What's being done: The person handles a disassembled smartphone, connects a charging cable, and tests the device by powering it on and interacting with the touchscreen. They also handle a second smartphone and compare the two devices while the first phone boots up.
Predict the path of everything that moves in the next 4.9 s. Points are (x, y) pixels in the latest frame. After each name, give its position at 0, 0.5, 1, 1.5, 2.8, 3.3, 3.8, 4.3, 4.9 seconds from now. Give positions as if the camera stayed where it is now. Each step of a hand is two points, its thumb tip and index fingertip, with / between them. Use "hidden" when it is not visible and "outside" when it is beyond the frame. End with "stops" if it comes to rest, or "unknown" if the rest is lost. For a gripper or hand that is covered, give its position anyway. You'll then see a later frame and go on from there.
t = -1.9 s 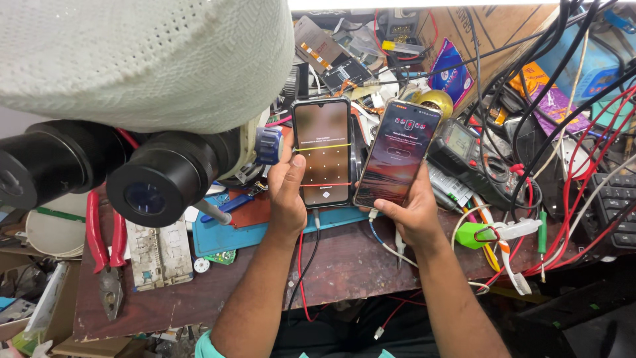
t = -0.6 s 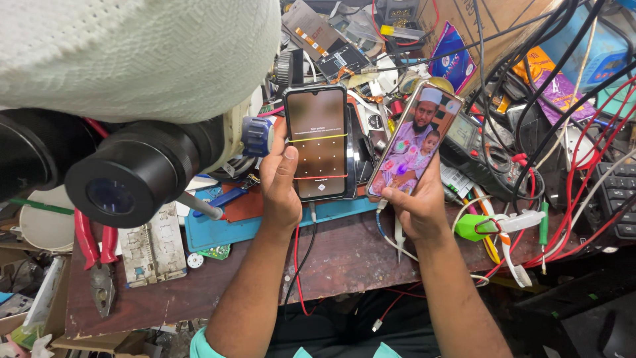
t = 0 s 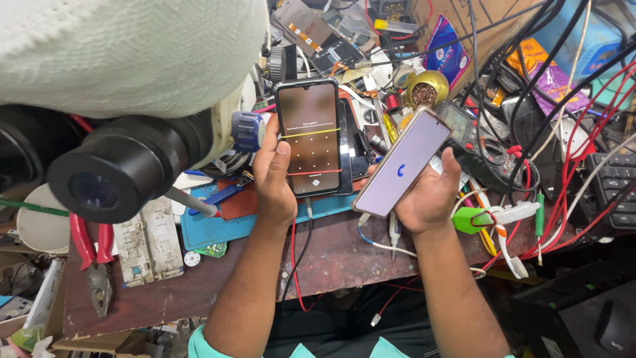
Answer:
silver smartphone in clear case: (402, 164) (413, 175) (403, 150) (405, 151) (392, 159) (385, 157) (393, 166) (387, 159) (387, 160)
right hand: (455, 152)/(394, 143) (475, 153)/(414, 161) (460, 146)/(391, 126) (384, 189)/(394, 140) (419, 162)/(390, 133) (390, 199)/(384, 136) (434, 145)/(384, 139) (415, 164)/(382, 138) (398, 160)/(384, 138)

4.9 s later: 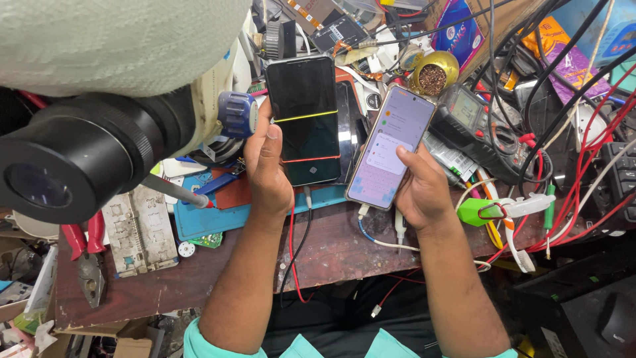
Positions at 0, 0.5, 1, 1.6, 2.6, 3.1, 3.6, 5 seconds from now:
blue smartphone with rubber bands: (305, 121) (309, 124) (274, 147) (286, 153) (293, 140) (297, 136) (298, 133) (304, 137)
silver smartphone in clear case: (391, 147) (389, 148) (389, 147) (407, 150) stops
green spray bottle with white trigger: (500, 209) (500, 209) (500, 209) (500, 209) (500, 209) (500, 209) (519, 218) (594, 182)
white charging cable with blue tape: (374, 241) (374, 241) (373, 240) (410, 251) (462, 223) stops
left hand: (274, 127)/(282, 87) (269, 123)/(283, 88) (247, 126)/(314, 101) (263, 129)/(329, 112) (279, 127)/(300, 116) (281, 128)/(298, 110) (274, 140)/(280, 99) (281, 139)/(290, 95)
right hand: (402, 148)/(388, 124) (408, 181)/(387, 123) (388, 187)/(385, 126) (422, 132)/(410, 111) (314, 253)/(320, 231) (367, 213)/(378, 192) (417, 222)/(444, 222) (542, 207)/(542, 198)

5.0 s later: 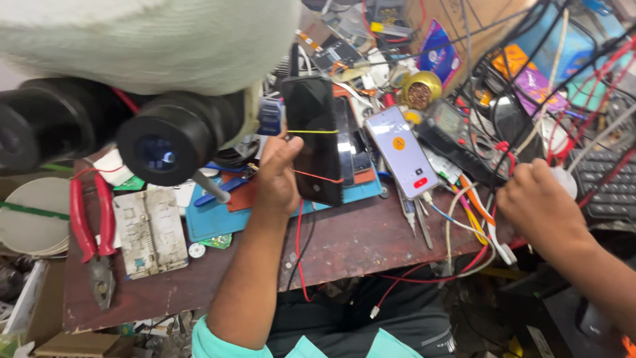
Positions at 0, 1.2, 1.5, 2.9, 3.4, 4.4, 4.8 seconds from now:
blue smartphone with rubber bands: (315, 141) (326, 142) (397, 198) (277, 181) (272, 178) stops
backless black Vivo smartphone: (343, 140) (343, 140) (343, 140) (343, 140) (336, 142) (350, 144) (364, 144)
green spray bottle with white trigger: (561, 181) (545, 197) (547, 190) (552, 193) stops
left hand: (297, 142)/(301, 105) (306, 134)/(313, 118) (381, 179)/(384, 158) (262, 182)/(246, 156) (261, 192)/(241, 175) (334, 129)/(347, 118) (321, 128)/(342, 124)
right hand: (520, 204)/(520, 196) (530, 197)/(543, 170) (536, 195)/(593, 162) (333, 185)/(368, 147) (325, 171)/(366, 119) (355, 174)/(364, 141) (369, 173)/(372, 142)

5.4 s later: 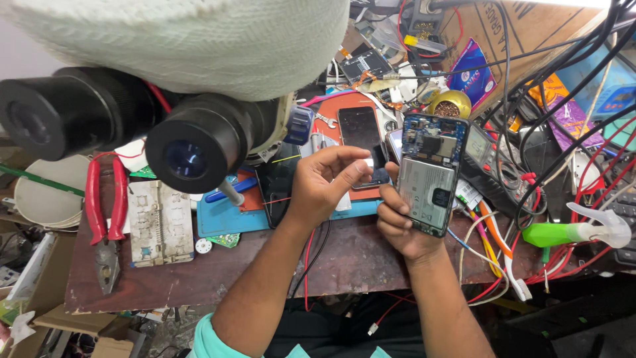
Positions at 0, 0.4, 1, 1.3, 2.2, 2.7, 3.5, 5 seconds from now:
backless black Vivo smartphone: (428, 174) (412, 183) (388, 189) (380, 193) (376, 197) stops
left hand: (361, 165)/(366, 154) (380, 179)/(371, 139) (370, 181)/(371, 151) (376, 181)/(365, 163) (388, 190)/(367, 164) stops
right hand: (441, 184)/(388, 167) (456, 183)/(371, 178) (428, 187)/(357, 183) (419, 192)/(356, 188) (416, 195)/(358, 195) (416, 196)/(362, 190) (415, 194)/(358, 193) (416, 196)/(363, 191)

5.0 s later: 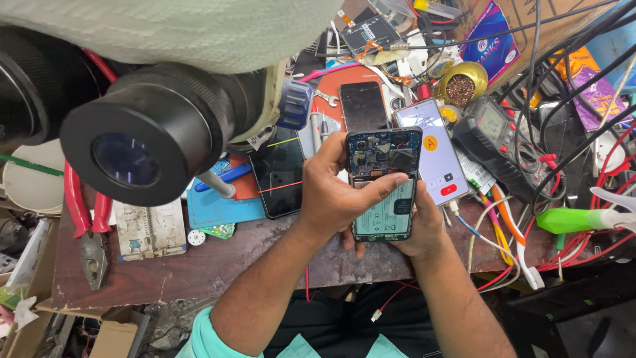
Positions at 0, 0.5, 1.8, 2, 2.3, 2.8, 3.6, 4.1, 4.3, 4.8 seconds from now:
backless black Vivo smartphone: (384, 185) (384, 183) (476, 150) (394, 193) (293, 279) (439, 202) (485, 204) (475, 207) (474, 206) (469, 208)
black motherboard cover plate: hidden hidden hidden hidden hidden hidden hidden (380, 198) (387, 210) (384, 223)
left hand: (400, 179)/(375, 147) (394, 174)/(366, 139) outside/(436, 353) outside outside (337, 258)/(326, 255) (408, 159)/(384, 156) (346, 174)/(337, 184) (348, 185)/(342, 193) (347, 193)/(342, 197)
right hand: (428, 183)/(368, 178) (433, 180)/(369, 177) (508, 173)/(447, 156) (441, 203)/(360, 192) (338, 264)/(263, 283) (477, 213)/(401, 190) (517, 223)/(466, 192) (512, 227)/(446, 194) stops

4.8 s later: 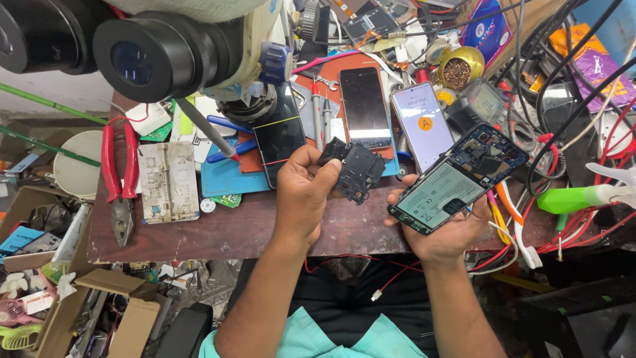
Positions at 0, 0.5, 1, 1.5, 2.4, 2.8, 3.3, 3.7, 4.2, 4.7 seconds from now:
backless black Vivo smartphone: (457, 179) (443, 176) (406, 180) (334, 203) (357, 165) (349, 168) (350, 168) (352, 170) (348, 162) (336, 154)
black motherboard cover plate: (354, 168) (350, 145) (336, 124) (336, 124) (336, 124) hidden hidden hidden hidden hidden
left hand: (337, 161)/(333, 165) (334, 139)/(330, 142) (388, 201)/(366, 155) (281, 187)/(330, 168) (315, 143)/(336, 111) (319, 146)/(333, 118) (319, 155)/(335, 120) (324, 167)/(340, 120) (302, 146)/(347, 114) (290, 148)/(327, 111)
right hand: (494, 197)/(435, 166) (480, 190)/(420, 165) (418, 204)/(387, 170) (336, 247)/(372, 190) (369, 203)/(386, 148) (357, 212)/(381, 156) (356, 210)/(381, 156) (356, 213)/(384, 156) (347, 227)/(383, 157) (345, 216)/(377, 160)

